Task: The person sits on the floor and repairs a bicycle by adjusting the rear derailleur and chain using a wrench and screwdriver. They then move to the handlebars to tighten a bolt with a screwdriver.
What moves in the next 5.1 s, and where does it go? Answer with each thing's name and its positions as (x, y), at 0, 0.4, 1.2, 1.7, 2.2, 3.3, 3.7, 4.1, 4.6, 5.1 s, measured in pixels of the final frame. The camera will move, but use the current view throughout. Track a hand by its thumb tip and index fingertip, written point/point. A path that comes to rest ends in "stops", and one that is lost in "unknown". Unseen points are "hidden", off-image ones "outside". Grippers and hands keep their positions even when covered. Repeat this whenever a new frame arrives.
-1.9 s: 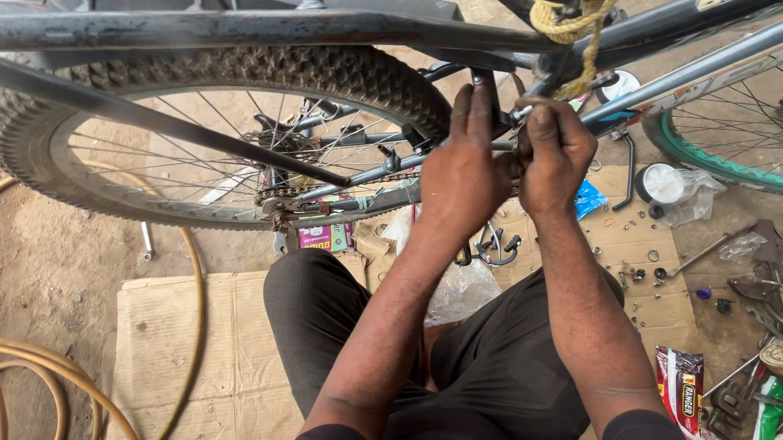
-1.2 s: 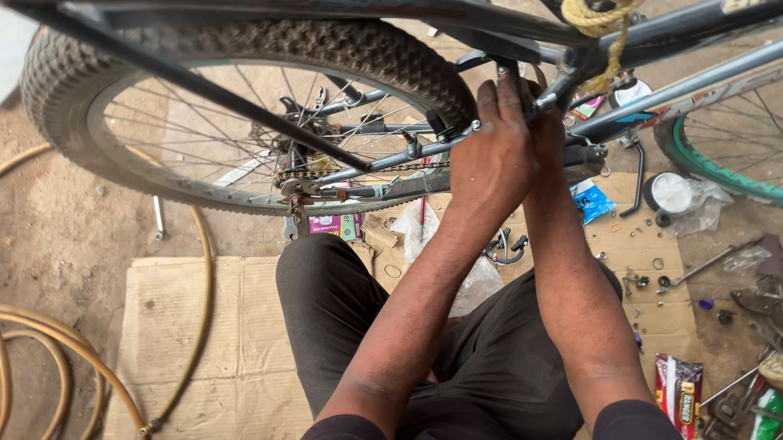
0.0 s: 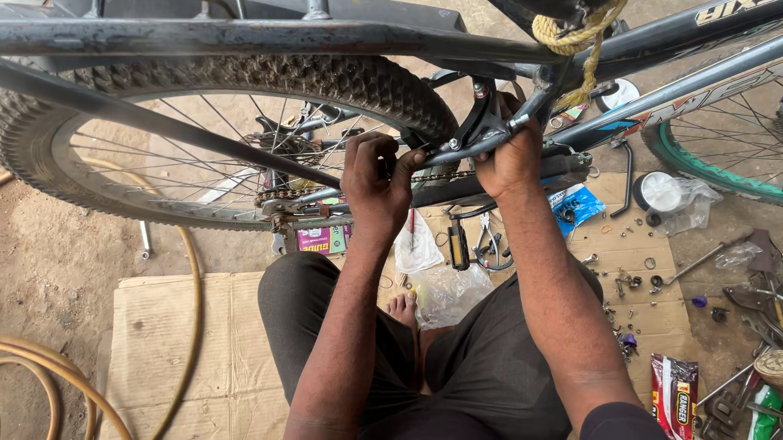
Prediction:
black brake caliper with short bolt: (481, 120) (482, 113) (501, 99) (486, 111) (493, 96) (469, 131) (467, 215) (542, 245) (533, 237) (524, 228)
left hand: (421, 153)/(393, 147) (426, 155)/(394, 146) (500, 110)/(476, 106) (481, 97)/(461, 116) (502, 87)/(472, 102) (477, 150)/(465, 138) (458, 198)/(471, 203) (531, 228)/(535, 245) (532, 214)/(531, 238) (523, 202)/(522, 226)
right hand: (504, 98)/(497, 104) (501, 95)/(493, 103) (482, 114)/(476, 111) (488, 121)/(483, 110) (492, 132)/(495, 132) (477, 155)/(469, 160) (465, 227)/(466, 235) (517, 279)/(504, 266) (538, 240)/(526, 249) (538, 238)/(521, 244)

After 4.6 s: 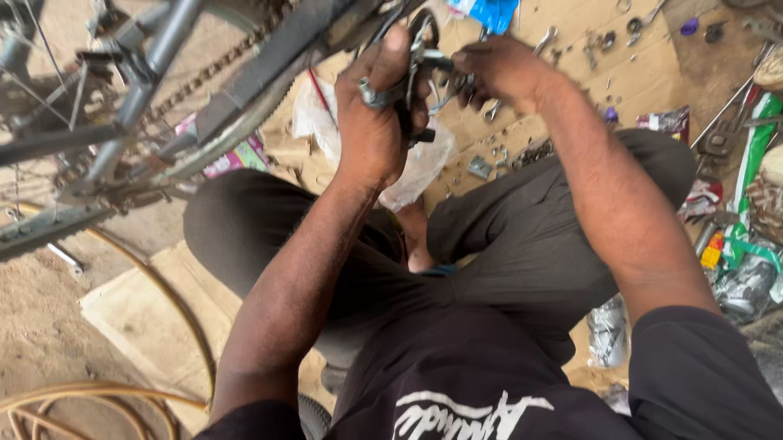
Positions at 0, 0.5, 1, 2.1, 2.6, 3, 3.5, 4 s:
black brake caliper with short bolt: (414, 76) (403, 64) (404, 72) (404, 66) (400, 58) (372, 73) (358, 67) (352, 69)
small metal nut: hidden hidden hidden hidden hidden hidden (387, 50) (366, 49)
left hand: (392, 41)/(415, 76) (380, 23)/(405, 59) (383, 32)/(409, 62) (376, 23)/(408, 65) (368, 17)/(407, 55) (335, 28)/(374, 70) (328, 34)/(360, 68) (317, 32)/(353, 67)
right hand: (455, 58)/(446, 75) (453, 55)/(437, 73) (480, 98)/(471, 90) (462, 181)/(460, 178) (446, 177)/(453, 174) (438, 39)/(438, 58) (395, 45)/(401, 77) (379, 50)/(387, 48)

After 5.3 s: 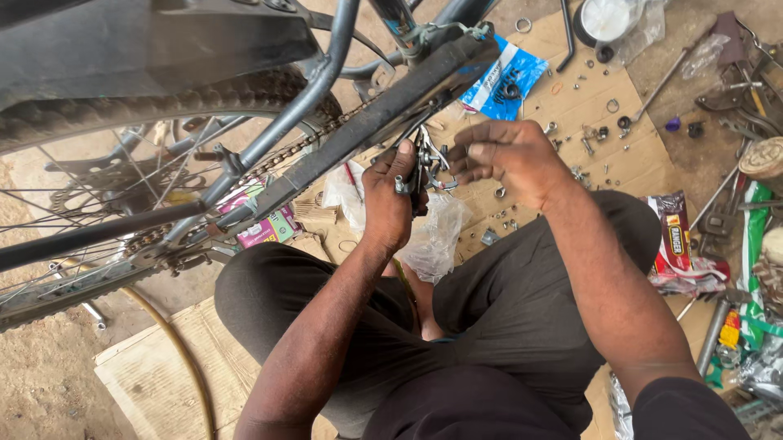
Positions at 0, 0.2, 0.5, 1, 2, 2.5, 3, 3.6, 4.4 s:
black brake caliper with short bolt: (418, 169) (420, 170) (420, 170) (420, 169) (426, 179) (414, 180) (425, 180) (428, 208) (462, 177)
left hand: (403, 142)/(419, 172) (404, 143)/(422, 173) (405, 144)/(423, 172) (406, 144)/(423, 174) (411, 148)/(425, 179) (400, 146)/(415, 172) (412, 151)/(423, 179) (410, 154)/(421, 181) (439, 158)/(447, 164)
right hand: (476, 149)/(459, 141) (488, 129)/(471, 133) (478, 151)/(461, 144) (458, 164)/(451, 154) (438, 150)/(447, 172) (445, 150)/(436, 122) (443, 166)/(442, 146) (434, 177)/(450, 174) (489, 131)/(474, 164)

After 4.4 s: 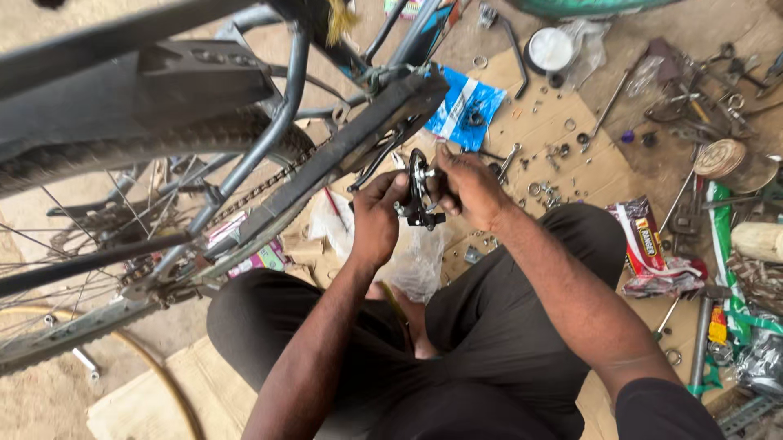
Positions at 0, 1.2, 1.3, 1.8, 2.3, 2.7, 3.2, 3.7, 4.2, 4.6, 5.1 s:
black brake caliper with short bolt: (418, 191) (459, 169) (460, 166) (456, 161) (456, 161) (456, 161) (456, 161) (462, 158) (445, 157) (449, 167) (430, 167)
left hand: (404, 179)/(413, 184) (391, 164)/(397, 166) (393, 166)/(399, 168) (393, 167)/(399, 168) (402, 168)/(406, 170) (396, 168)/(400, 172) (392, 164)/(400, 167) (392, 170)/(399, 174) (394, 166)/(397, 171) (401, 165)/(396, 165) (407, 166)/(403, 167)
right hand: (445, 151)/(437, 182) (468, 169)/(456, 166) (463, 180)/(451, 179) (459, 188)/(448, 187) (455, 200)/(449, 197) (448, 199)/(446, 194) (463, 194)/(461, 177) (467, 177)/(471, 175) (472, 114)/(467, 137) (504, 120)/(473, 163) (435, 198)/(435, 183)

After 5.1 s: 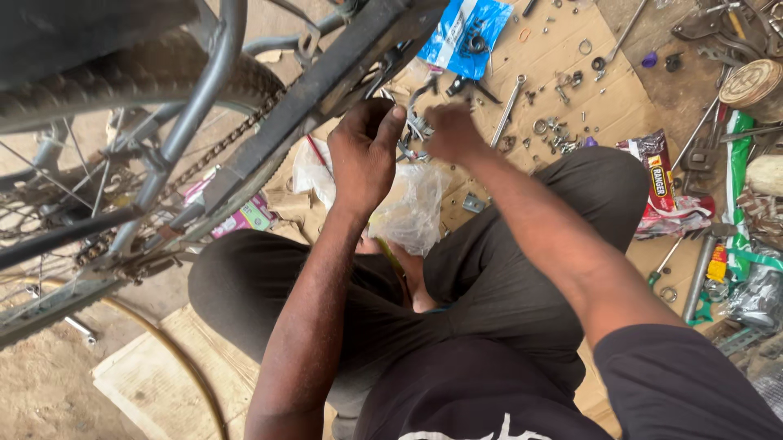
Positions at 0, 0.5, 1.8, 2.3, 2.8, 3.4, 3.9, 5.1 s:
black brake caliper with short bolt: (425, 108) (414, 129) (484, 88) (485, 95) (476, 132) (467, 130) (471, 78) (486, 68)
black brake caliper with long bolt: (416, 139) (406, 146) (470, 97) (469, 108) (459, 151) (453, 153) (441, 124) (420, 111)
clear plastic bag: (409, 209) (409, 209) (426, 178) (388, 240) (400, 237) stops
left hand: (398, 109)/(392, 110) (389, 113)/(384, 113) (408, 208)/(411, 206) (394, 264)/(383, 257) (437, 167)/(415, 105) (442, 157)/(440, 135) (430, 120)/(419, 107) (416, 112)/(416, 100)
right hand: (430, 141)/(429, 123) (417, 158)/(415, 137) (470, 59)/(467, 82) (474, 60)/(468, 78) (451, 112)/(449, 129) (440, 114)/(439, 127) (469, 92)/(485, 76) (449, 94)/(447, 95)

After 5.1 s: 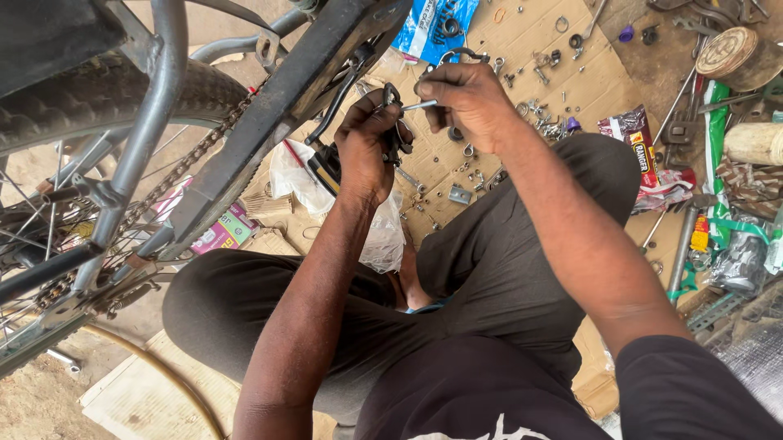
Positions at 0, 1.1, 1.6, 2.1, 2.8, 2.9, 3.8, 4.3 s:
black brake caliper with long bolt: (393, 120) hidden hidden (469, 121) (419, 140) (419, 145) (404, 125) (430, 110)

